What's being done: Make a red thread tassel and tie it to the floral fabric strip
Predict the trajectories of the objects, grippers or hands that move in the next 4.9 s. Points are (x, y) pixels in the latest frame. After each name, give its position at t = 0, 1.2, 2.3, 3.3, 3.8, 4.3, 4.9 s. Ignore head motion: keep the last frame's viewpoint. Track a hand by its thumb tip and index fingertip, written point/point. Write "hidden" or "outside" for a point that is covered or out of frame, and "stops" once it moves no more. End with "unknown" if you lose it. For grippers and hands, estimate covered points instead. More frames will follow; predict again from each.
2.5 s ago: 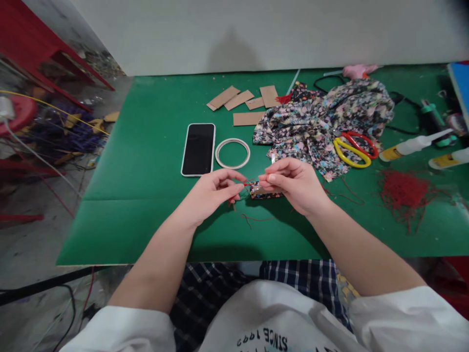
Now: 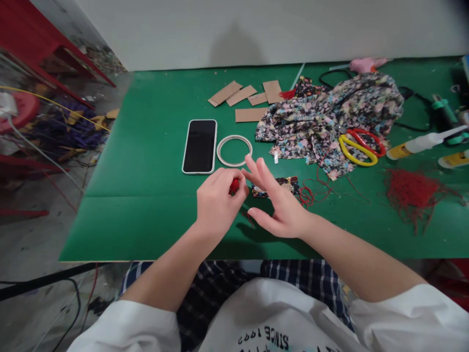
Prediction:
red thread tassel: (234, 186) (233, 181) (240, 178) (241, 182) (239, 172) stops
right hand: (251, 214)/(261, 161) (277, 167)/(270, 162) (265, 178)/(259, 156) (268, 174)/(262, 151) (266, 175)/(261, 152) (268, 174)/(263, 151) (269, 173)/(263, 150)

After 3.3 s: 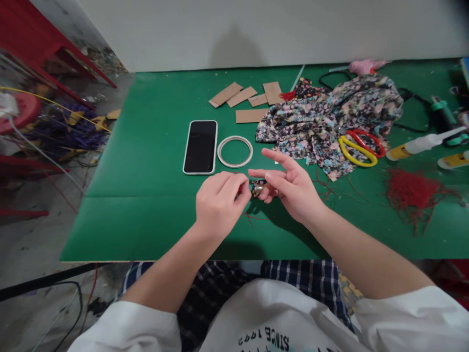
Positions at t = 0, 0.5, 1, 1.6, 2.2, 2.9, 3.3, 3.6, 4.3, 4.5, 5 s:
red thread tassel: (242, 182) (239, 172) (240, 172) (239, 172) (240, 173) (236, 170) (246, 174) (245, 175) (259, 183) stops
left hand: (242, 183)/(247, 187) (245, 183)/(249, 176) (244, 184)/(248, 179) (245, 184)/(248, 177) (245, 185)/(248, 181) (239, 180)/(244, 177) (250, 187)/(255, 182) (250, 184)/(253, 175) (259, 197)/(261, 196) (259, 196)/(257, 195) (254, 190)/(250, 191)
right hand: (268, 174)/(262, 152) (267, 176)/(262, 152) (269, 174)/(263, 151) (270, 173)/(263, 151) (269, 174)/(262, 151) (270, 172)/(263, 151) (260, 186)/(253, 179) (282, 157)/(280, 169) (266, 181)/(254, 182) (265, 190)/(260, 188) (262, 186)/(259, 188)

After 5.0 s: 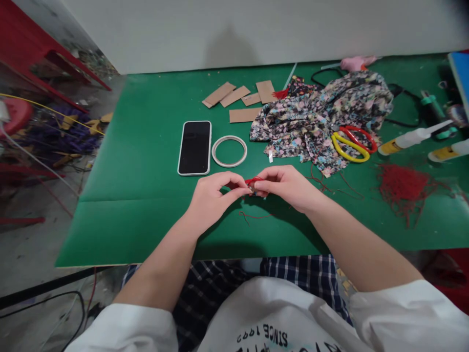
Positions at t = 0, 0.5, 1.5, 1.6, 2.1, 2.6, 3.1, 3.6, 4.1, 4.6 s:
left hand: (248, 189)/(245, 190) (232, 169)/(236, 181) (252, 185)/(257, 170) (252, 185)/(255, 181) (241, 183)/(252, 176) (258, 195)/(256, 174) (247, 182)/(250, 182) (248, 186)/(252, 183) (249, 195)/(259, 189) (243, 189)/(246, 190)
right hand: (255, 185)/(253, 186) (259, 175)/(253, 181) (253, 187)/(252, 191) (253, 188)/(252, 191) (256, 183)/(254, 187) (256, 181)/(253, 182) (259, 173)/(253, 171) (257, 172)/(245, 180) (258, 179)/(258, 195) (257, 184)/(256, 189)

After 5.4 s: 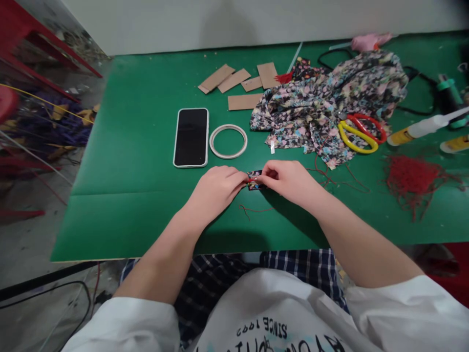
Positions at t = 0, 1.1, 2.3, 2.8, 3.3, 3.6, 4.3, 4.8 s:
right hand: (258, 177)/(265, 183) (258, 178)/(266, 183) (256, 178)/(265, 182) (261, 176)/(262, 181) (260, 175)/(264, 182) (263, 175)/(267, 181) (260, 171)/(257, 169) (256, 173)/(249, 170)

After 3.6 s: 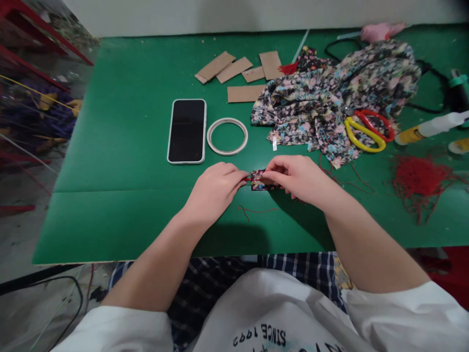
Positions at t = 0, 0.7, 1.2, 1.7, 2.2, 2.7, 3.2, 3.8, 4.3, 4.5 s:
red thread tassel: (247, 180) (249, 179) (249, 177) (256, 177) (242, 173) (237, 186) (237, 177) (238, 181) (235, 178) (235, 178)
left hand: (246, 181)/(248, 176) (247, 180)/(246, 176) (247, 181)/(247, 177) (247, 188)/(257, 186) (244, 177)/(249, 163) (244, 172)/(252, 164) (247, 177)/(248, 182) (249, 183)/(247, 187) (246, 178)/(245, 181) (247, 179)/(245, 180)
right hand: (264, 174)/(268, 181) (262, 169)/(258, 167) (257, 172)/(250, 168) (256, 172)/(243, 179) (259, 175)/(253, 173) (261, 170)/(255, 169) (262, 172)/(257, 174) (252, 181)/(246, 181) (255, 180)/(252, 176) (255, 175)/(249, 175)

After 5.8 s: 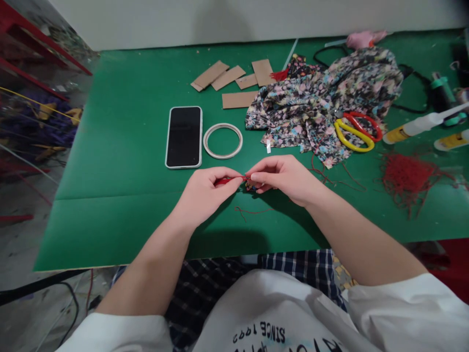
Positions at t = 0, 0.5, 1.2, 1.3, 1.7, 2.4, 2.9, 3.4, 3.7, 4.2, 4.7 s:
red thread tassel: (229, 180) (225, 178) (228, 179) (227, 179) (226, 179) (231, 183) (230, 181) (233, 183) stops
left hand: (242, 179)/(243, 182) (239, 176)/(240, 182) (241, 179)/(243, 183) (241, 178)/(242, 182) (240, 178)/(242, 181) (242, 183)/(243, 187) (243, 180)/(245, 181) (244, 182)/(246, 185) (244, 184)/(246, 185) (243, 187)/(245, 191) (241, 186)/(242, 189)
right hand: (251, 177)/(247, 177) (250, 182)/(249, 178) (249, 179)/(248, 181) (250, 177)/(249, 180) (250, 181)/(247, 173) (248, 185)/(248, 184) (253, 180)/(252, 180) (248, 173)/(246, 187) (247, 183)/(251, 187) (248, 179)/(248, 197) (250, 183)/(252, 187)

